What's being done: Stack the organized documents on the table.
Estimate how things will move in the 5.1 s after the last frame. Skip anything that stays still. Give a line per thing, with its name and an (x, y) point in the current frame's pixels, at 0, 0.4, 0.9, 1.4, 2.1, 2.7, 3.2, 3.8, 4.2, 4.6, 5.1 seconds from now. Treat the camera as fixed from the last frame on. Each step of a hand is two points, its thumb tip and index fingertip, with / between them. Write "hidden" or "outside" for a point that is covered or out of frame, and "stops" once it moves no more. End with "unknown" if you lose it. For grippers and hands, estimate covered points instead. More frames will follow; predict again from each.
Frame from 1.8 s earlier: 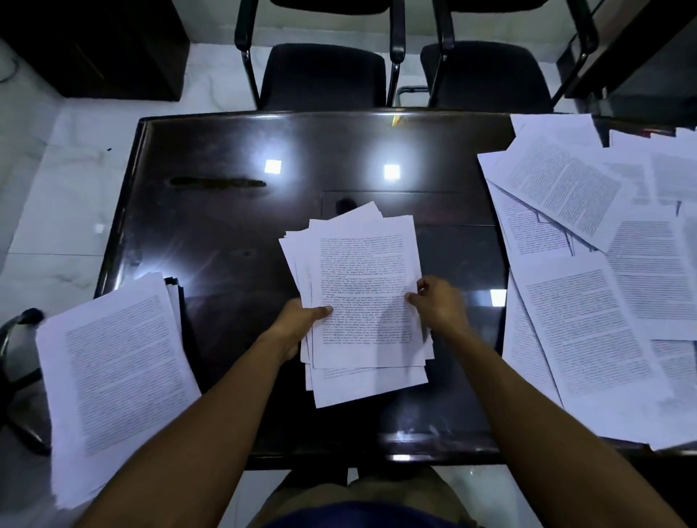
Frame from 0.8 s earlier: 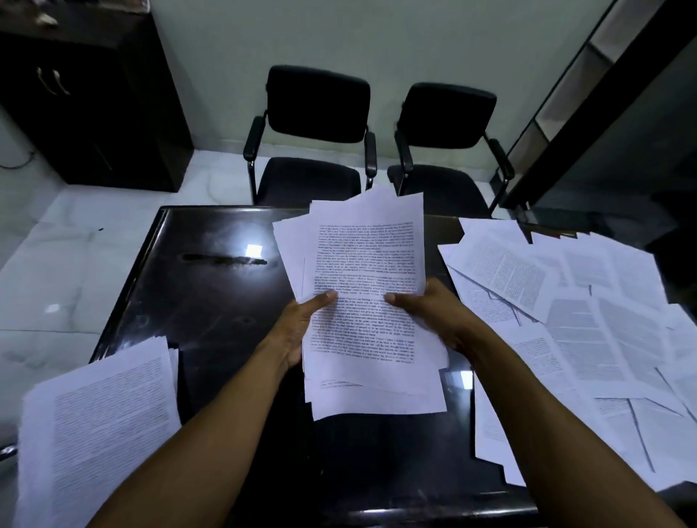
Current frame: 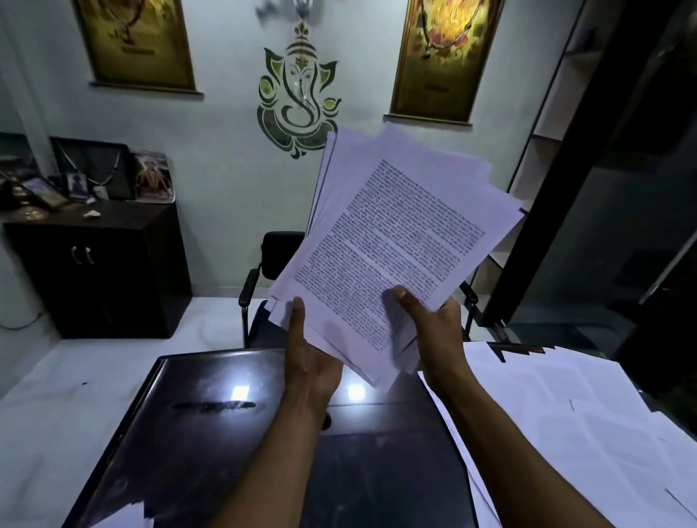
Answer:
bundle of printed sheets: (387, 250) (387, 252) (388, 285) (403, 306) (385, 324) (392, 259) (374, 276) (403, 324) (382, 287) (429, 291) (395, 371)
left hand: (305, 298)/(322, 288) (326, 300)/(338, 292) (298, 294)/(323, 290) (333, 298)/(351, 299) (374, 353)/(371, 346) (344, 343)/(347, 330) (320, 312)/(318, 300) (333, 340)/(347, 336) (334, 312)/(332, 308) (348, 313)/(348, 303) (352, 322)/(354, 314)
right hand: (398, 291)/(406, 282) (399, 295)/(404, 287) (404, 312)/(408, 306) (432, 311)/(427, 304) (416, 309)/(416, 307) (410, 288)/(409, 279) (473, 177)/(448, 201) (438, 253)/(440, 259) (481, 254)/(446, 252) (469, 283)/(467, 271) (420, 337)/(411, 331)

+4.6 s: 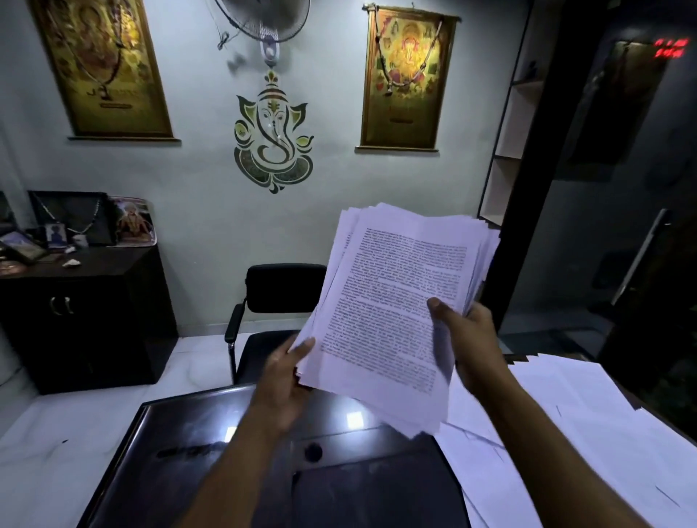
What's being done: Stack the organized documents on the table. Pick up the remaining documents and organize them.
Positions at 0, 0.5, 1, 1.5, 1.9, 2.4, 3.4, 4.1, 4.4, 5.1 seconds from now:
bundle of printed sheets: (394, 314) (370, 393) (362, 445) (300, 452) outside outside outside hidden hidden hidden
left hand: (320, 341)/(322, 331) (325, 350)/(329, 341) (305, 397)/(319, 395) (257, 470)/(258, 460) outside outside outside outside outside/(289, 525) (399, 525)/(367, 509)
right hand: (429, 303)/(426, 292) (390, 358)/(383, 352) (366, 405)/(360, 402) (319, 421)/(313, 426) outside outside outside outside outside/(375, 519) outside/(487, 523)

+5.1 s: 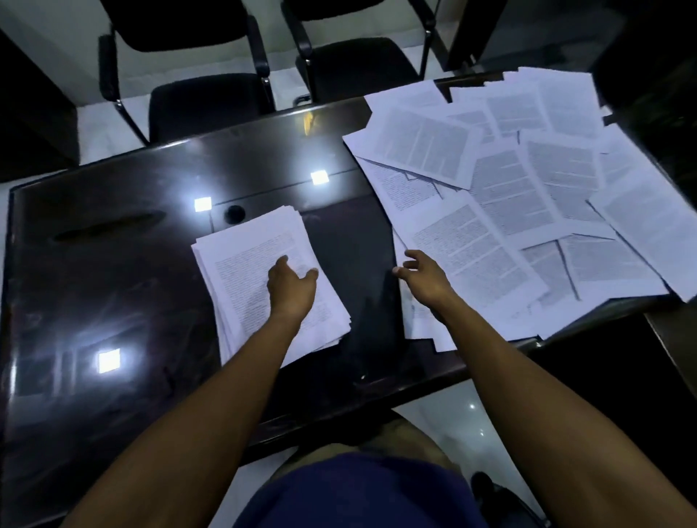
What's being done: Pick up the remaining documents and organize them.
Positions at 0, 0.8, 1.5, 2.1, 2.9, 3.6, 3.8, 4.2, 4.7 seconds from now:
bundle of printed sheets: (470, 259) (448, 267) (457, 283) (412, 252) (426, 274) (464, 266) (463, 257) (451, 264) (396, 226)
left hand: (319, 267)/(290, 258) (452, 257)/(419, 262) (461, 274)/(455, 268) (408, 244)/(401, 233) (428, 262)/(423, 255) (444, 225)/(447, 236) (443, 223)/(448, 236) (441, 254)/(438, 246) (395, 225)/(391, 218)
right hand: (400, 268)/(409, 254) (512, 262)/(520, 251) (514, 275)/(521, 258) (534, 233)/(518, 237) (554, 187)/(549, 185) (540, 244)/(527, 239) (526, 246)/(516, 240) (509, 250)/(518, 254) (479, 151)/(484, 153)

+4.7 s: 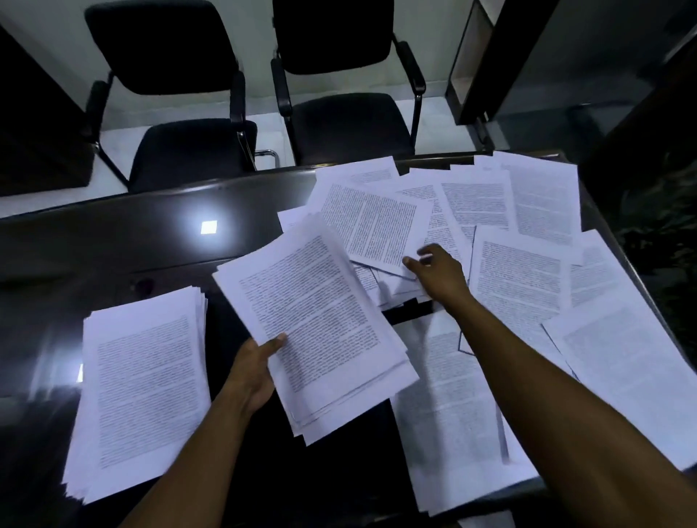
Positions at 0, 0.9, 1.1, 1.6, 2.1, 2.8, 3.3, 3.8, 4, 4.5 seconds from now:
bundle of printed sheets: (314, 321) (327, 267) (340, 253) (343, 264) (319, 272) (310, 302) (294, 300) (278, 161) (220, 62) outside
left hand: (287, 337)/(291, 322) (296, 270)/(301, 265) (310, 254)/(313, 247) (315, 261)/(297, 255) (295, 273)/(288, 262) (279, 305)/(282, 292) (261, 306)/(260, 291) (196, 238)/(210, 233) (138, 181)/(182, 172) (39, 100)/(108, 84)
right hand: (403, 258)/(416, 257) (392, 242)/(390, 234) (391, 255)/(385, 255) (373, 273)/(367, 272) (392, 265)/(395, 241) (332, 252)/(323, 262) (321, 266)/(319, 260) (289, 164)/(294, 148) (225, 87)/(245, 63) (158, 49)/(164, 47)

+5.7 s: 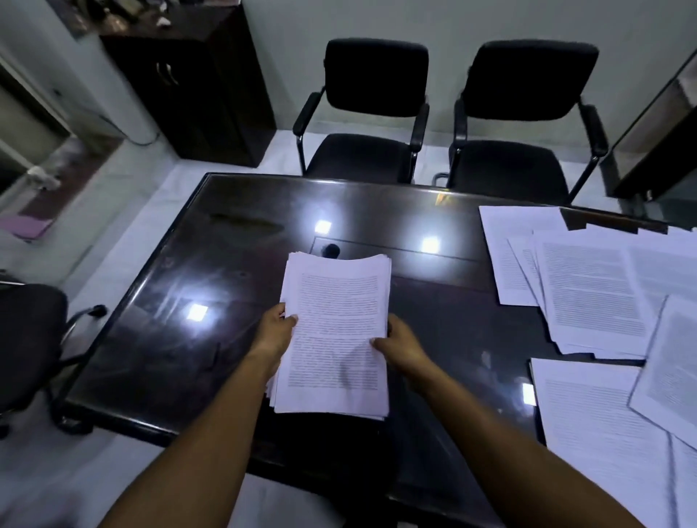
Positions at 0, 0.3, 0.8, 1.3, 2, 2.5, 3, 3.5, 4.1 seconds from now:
bundle of printed sheets: (334, 334) (319, 327) hidden hidden hidden hidden hidden hidden hidden
thin bundle of printed sheets: (604, 435) (604, 435) (604, 435) (604, 435) (644, 492) (631, 489) (616, 469) (654, 376) outside
left hand: (295, 321)/(301, 311) (293, 316)/(285, 303) (372, 305)/(360, 290) (544, 417)/(539, 420) (605, 469)/(607, 463) (610, 477)/(619, 468) (593, 441)/(585, 430) (621, 373)/(612, 371) (638, 206)/(651, 199)
right hand: (370, 343)/(367, 323) (356, 339)/(361, 323) (447, 339)/(457, 325) (671, 469)/(695, 455) (670, 519)/(669, 479) outside/(653, 489) (687, 479)/(671, 466) outside outside

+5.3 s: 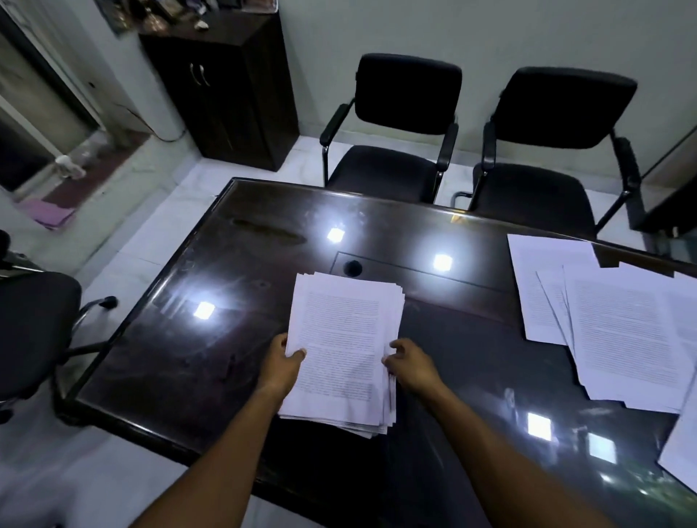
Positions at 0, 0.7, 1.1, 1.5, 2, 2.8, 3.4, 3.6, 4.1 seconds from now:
bundle of printed sheets: (615, 332) (615, 332) (615, 332) (610, 327) (605, 321) (623, 343) (629, 329) (641, 330) (677, 249)
left hand: (303, 353)/(296, 342) (467, 335)/(449, 318) (546, 326)/(518, 316) (548, 305)/(534, 302) (590, 331)/(592, 318) (623, 354)/(615, 344) (622, 341)/(608, 329) (638, 334)/(613, 324) (587, 265)/(604, 267)
right hand: (384, 359)/(389, 349) (572, 377)/(577, 370) outside (662, 360)/(679, 335) (639, 349)/(647, 324) outside outside/(689, 314) outside/(687, 305) outside

